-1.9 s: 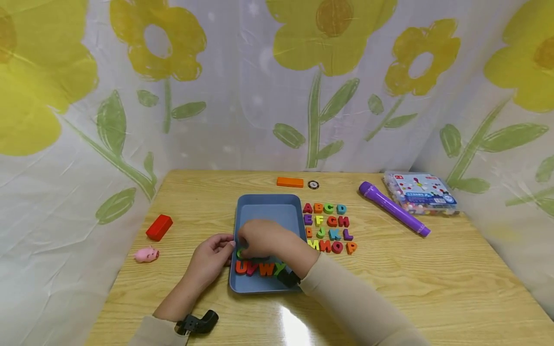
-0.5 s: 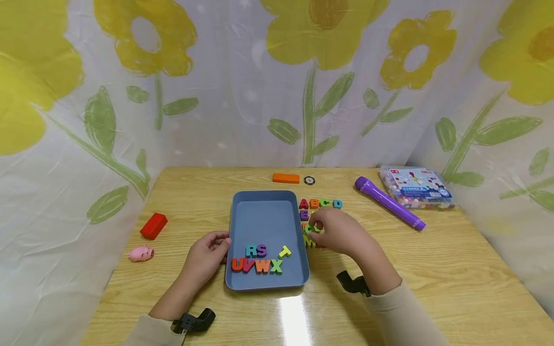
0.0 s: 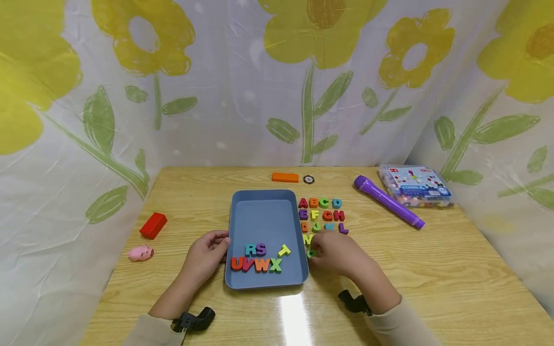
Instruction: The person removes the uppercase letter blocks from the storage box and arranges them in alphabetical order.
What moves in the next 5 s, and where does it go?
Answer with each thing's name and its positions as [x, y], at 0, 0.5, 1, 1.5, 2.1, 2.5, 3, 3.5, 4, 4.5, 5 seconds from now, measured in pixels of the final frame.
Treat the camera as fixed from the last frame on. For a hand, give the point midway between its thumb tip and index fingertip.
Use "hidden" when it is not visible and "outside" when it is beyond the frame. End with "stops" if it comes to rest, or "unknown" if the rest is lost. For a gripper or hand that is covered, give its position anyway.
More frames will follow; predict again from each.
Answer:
teal letter R block: [250, 250] [250, 250] [250, 250] [250, 250] [249, 248] [246, 248] [245, 245] [303, 219] [324, 250] stops
right hand: [304, 256] [305, 256] [300, 232] [246, 238] [248, 251] [244, 249] [243, 245] [296, 224] [319, 252] [319, 256] [296, 235]

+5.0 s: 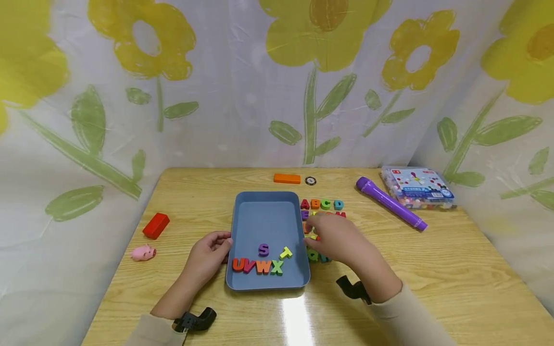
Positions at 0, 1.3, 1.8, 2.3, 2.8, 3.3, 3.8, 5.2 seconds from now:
purple letter S block: [263, 250] [263, 246] [315, 216] [340, 250] [339, 254] stops
yellow letter T block: [286, 253] [286, 253] [286, 253] [286, 253] [286, 253] [286, 253] [285, 253] [353, 243]
right hand: [297, 237] [258, 247] [307, 221] [333, 253] [334, 257] [321, 244] [285, 249] [348, 240]

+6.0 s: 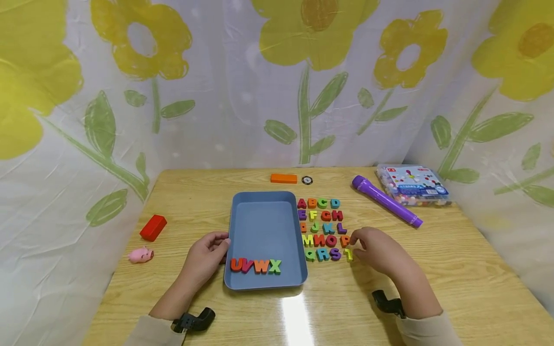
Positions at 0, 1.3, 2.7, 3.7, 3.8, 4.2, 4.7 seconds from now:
red-orange letter U block: [236, 264] [234, 262] [314, 265] [312, 271] stops
crimson letter V block: [247, 265] [247, 265] [247, 265] [247, 265] [247, 265] [243, 260] [263, 240]
left hand: [225, 236] [224, 237] [227, 217] stops
right hand: [342, 247] [232, 261] [310, 267] [257, 245] [247, 252] [241, 260] [261, 247]

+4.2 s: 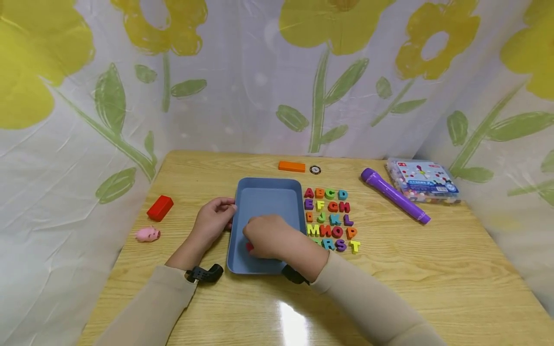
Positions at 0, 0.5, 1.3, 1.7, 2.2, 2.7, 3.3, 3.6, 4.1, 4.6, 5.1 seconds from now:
crimson letter V block: [250, 247] [272, 229] [332, 260] stops
orange letter W block: [266, 253] [266, 253] [266, 253] [266, 253] [262, 251] [267, 243] [336, 235] [349, 257] [347, 263] stops
right hand: [248, 247] [268, 236] [326, 264] [305, 243] [260, 249] [264, 245] [325, 239] [338, 258] [338, 265] [306, 246] [273, 253]

